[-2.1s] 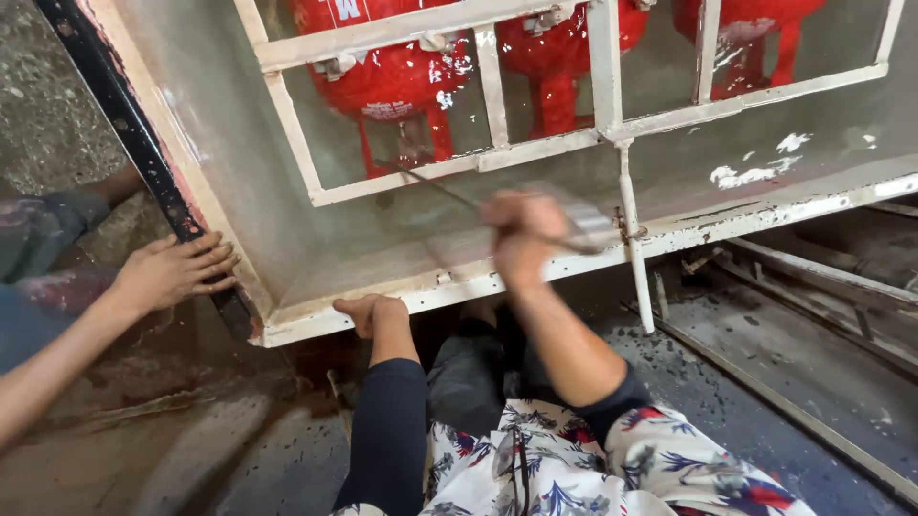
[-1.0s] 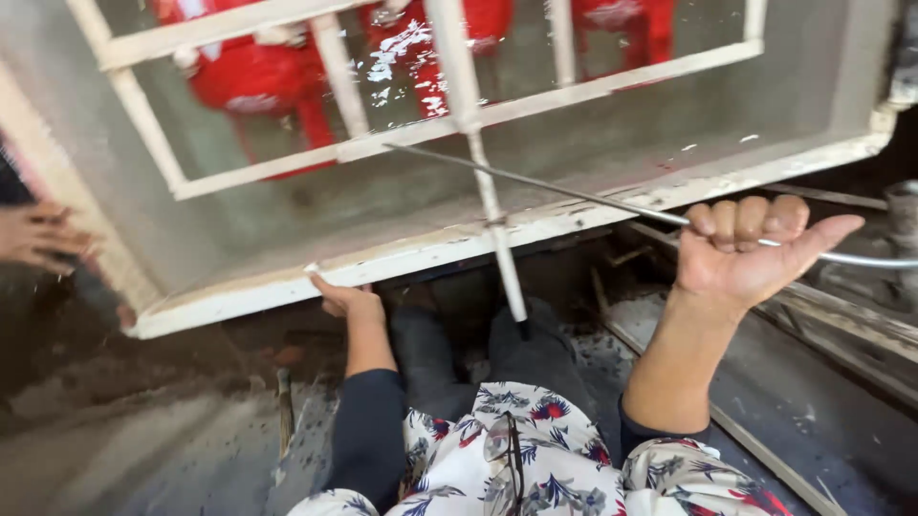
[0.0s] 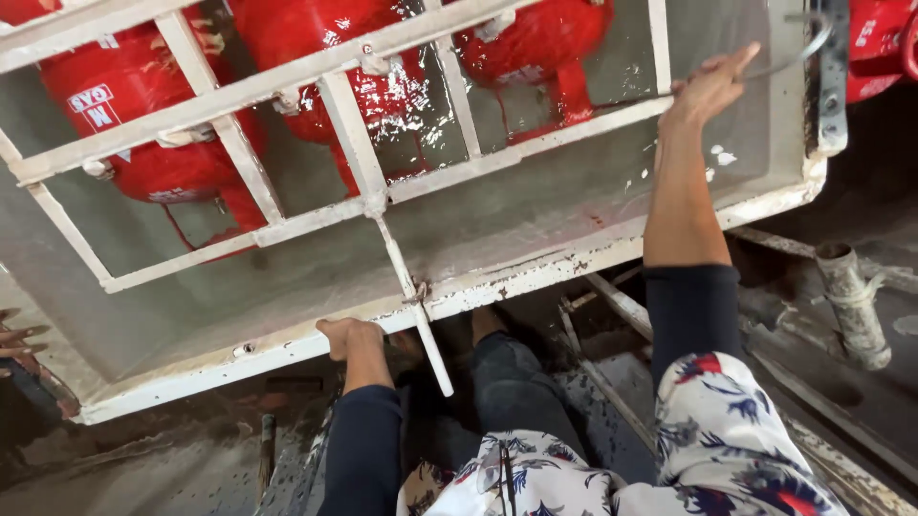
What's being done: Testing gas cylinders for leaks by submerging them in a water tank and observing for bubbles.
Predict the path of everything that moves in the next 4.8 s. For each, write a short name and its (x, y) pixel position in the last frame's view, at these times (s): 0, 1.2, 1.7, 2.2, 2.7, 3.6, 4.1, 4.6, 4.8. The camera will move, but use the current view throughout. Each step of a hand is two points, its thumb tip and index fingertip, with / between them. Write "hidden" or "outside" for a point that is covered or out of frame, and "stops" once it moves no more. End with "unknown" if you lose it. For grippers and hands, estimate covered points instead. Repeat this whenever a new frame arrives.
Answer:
hooked metal rod: (696, 89) (703, 88) (550, 95) (452, 166) (639, 189) (479, 138) (467, 123) (294, 161) (139, 173)
left hand: (318, 320)/(345, 322) (326, 316)/(355, 323) (324, 316)/(355, 326) (328, 325)/(358, 326) (331, 316)/(359, 333) (343, 307)/(371, 326) (336, 305)/(367, 329) (345, 302)/(370, 323) (344, 304)/(367, 321)
right hand: (761, 43)/(714, 69) (808, 44)/(754, 62) (553, 91)/(540, 97) (454, 145)/(472, 164) (748, 162)/(707, 191) (503, 110)/(478, 133) (486, 79)/(468, 96) (261, 136)/(281, 125) (167, 186)/(153, 168)

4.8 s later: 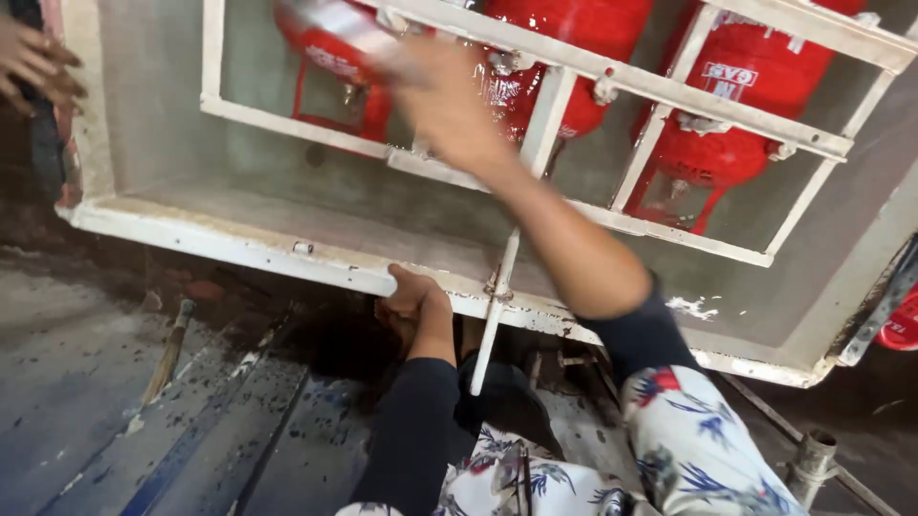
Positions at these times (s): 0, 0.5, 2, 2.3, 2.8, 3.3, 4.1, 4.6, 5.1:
hooked metal rod: (394, 60) (463, 188) (482, 223) (558, 249) (731, 304) (796, 425) (633, 339) stops
right hand: (411, 90)/(406, 64) (459, 164)/(463, 169) (465, 190)/(486, 211) (550, 253)/(557, 272) outside/(869, 411) outside/(911, 475) (617, 337)/(634, 337) (589, 308)/(608, 304) (546, 275)/(552, 286)

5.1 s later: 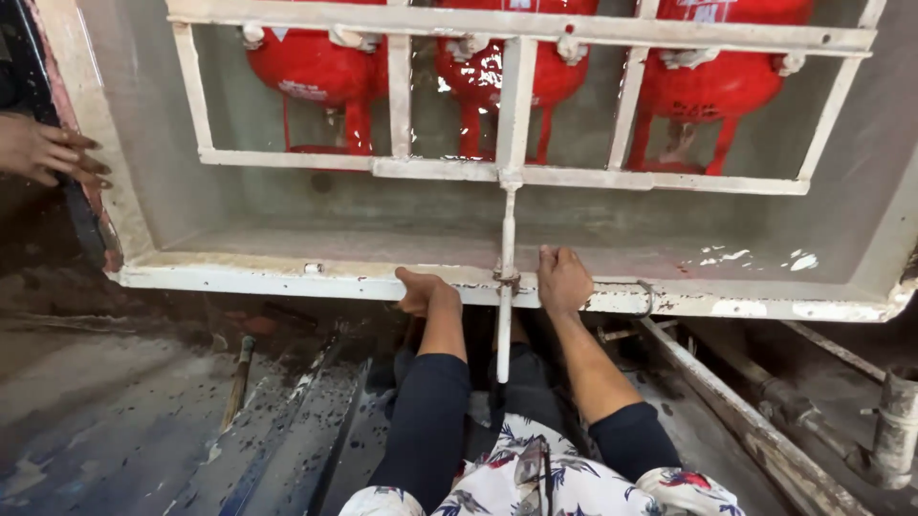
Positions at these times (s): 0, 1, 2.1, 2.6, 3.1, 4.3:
white metal cage frame: (521, 29) (521, 29) (521, 29) (521, 29) (521, 29) (535, 17)
left hand: (398, 267)/(409, 294) (258, 272)/(259, 278) (234, 253)/(262, 258) (222, 253)/(248, 269) (360, 280)/(366, 283) (485, 296)/(471, 294)
right hand: (543, 246)/(554, 256) (560, 226)/(578, 244) (567, 227)/(583, 243) (542, 236)/(563, 251) (516, 224)/(535, 236) (513, 230)/(520, 235)

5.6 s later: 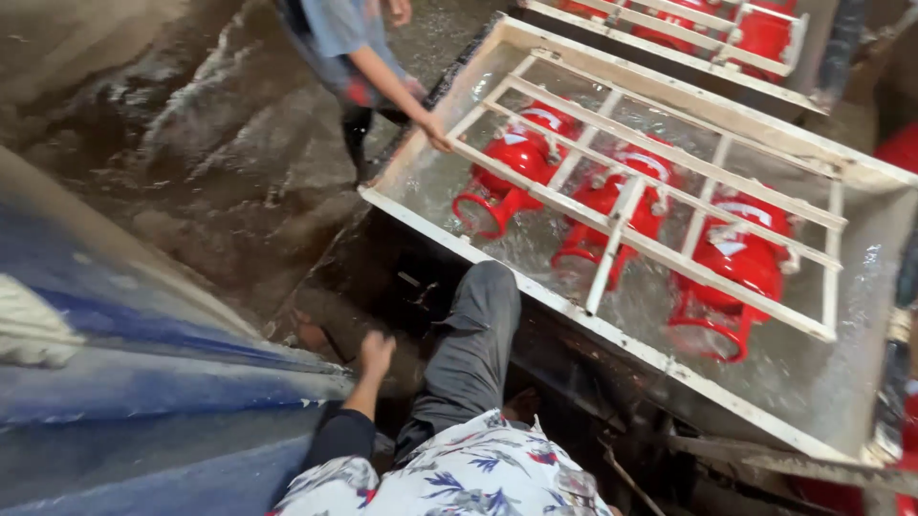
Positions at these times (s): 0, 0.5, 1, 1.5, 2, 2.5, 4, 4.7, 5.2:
red gas cylinder: (734, 261) (734, 261) (734, 261) (852, 226) (838, 245) (782, 240) (708, 247) (730, 248) (769, 227)
red gas cylinder: hidden hidden hidden hidden hidden hidden (864, 283) (855, 327) (856, 314)
left hand: (401, 341)/(390, 338) (447, 382)/(437, 375) (546, 263)/(540, 253) (649, 266)/(644, 259) (648, 260)/(644, 252) (643, 256)/(637, 249) (663, 281)/(659, 272) (636, 271)/(632, 264) (646, 284)/(644, 277)

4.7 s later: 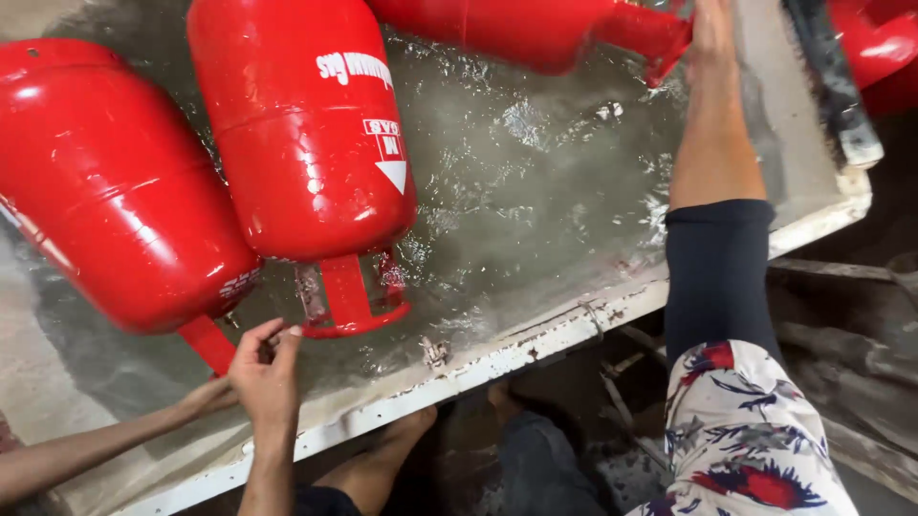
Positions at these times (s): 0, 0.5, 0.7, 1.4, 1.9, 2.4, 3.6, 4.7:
red gas cylinder: (308, 129) (272, 129) (241, 133) (142, 272) (142, 272) (142, 272) (142, 272) hidden
red gas cylinder: (502, 26) (487, 43) (426, 25) (363, 95) (265, 71) (160, 182) (187, 159) (100, 244)
red gas cylinder: hidden hidden hidden (758, 55) (758, 55) (758, 55) (426, 50) (224, 181)
left hand: (297, 328)/(285, 320) (325, 318)/(312, 308) (329, 307)/(319, 298) (358, 295)/(323, 296) (303, 279)/(318, 285) (257, 294)/(267, 300) (217, 323)/(244, 301) (203, 336)/(228, 323)
right hand: outside (613, 143)/(574, 134) (506, 176)/(489, 172) (399, 294)/(409, 291) (429, 346)/(450, 340) (415, 349)/(438, 344) (598, 79)/(563, 78) (407, 219)/(384, 242)

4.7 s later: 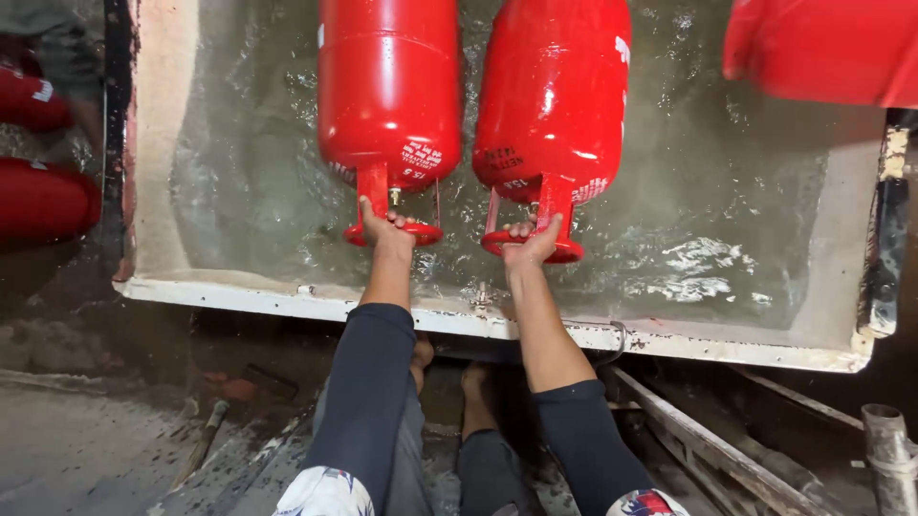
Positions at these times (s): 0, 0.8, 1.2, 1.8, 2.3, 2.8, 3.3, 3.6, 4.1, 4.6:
white metal cage frame: outside outside outside outside outside outside outside (487, 104) (534, 99) (539, 105)
red gas cylinder: (390, 83) (356, 78) (349, 74) (384, 80) (377, 91) (374, 89) (373, 111) (359, 101) (367, 94) (367, 94)
red gas cylinder: (552, 97) (518, 96) (514, 94) (536, 98) (526, 107) (531, 93) stops
left hand: (357, 197)/(379, 201) (334, 200)/(357, 208) (317, 194)/(341, 202) (342, 191)/(367, 202) (334, 180)/(358, 186) (329, 178)/(353, 182) (380, 185)/(390, 208) (367, 191)/(371, 198) (413, 193)/(390, 180) (547, 336)/(546, 330)
right hand: (565, 216)/(536, 221) (547, 232)/(520, 241) (550, 226)/(524, 237) (557, 216)/(528, 224) (552, 218)/(525, 227) (553, 211)/(524, 220) (555, 264)/(560, 245) (446, 432)/(450, 375) (468, 408)/(472, 376) (483, 407)/(481, 373)

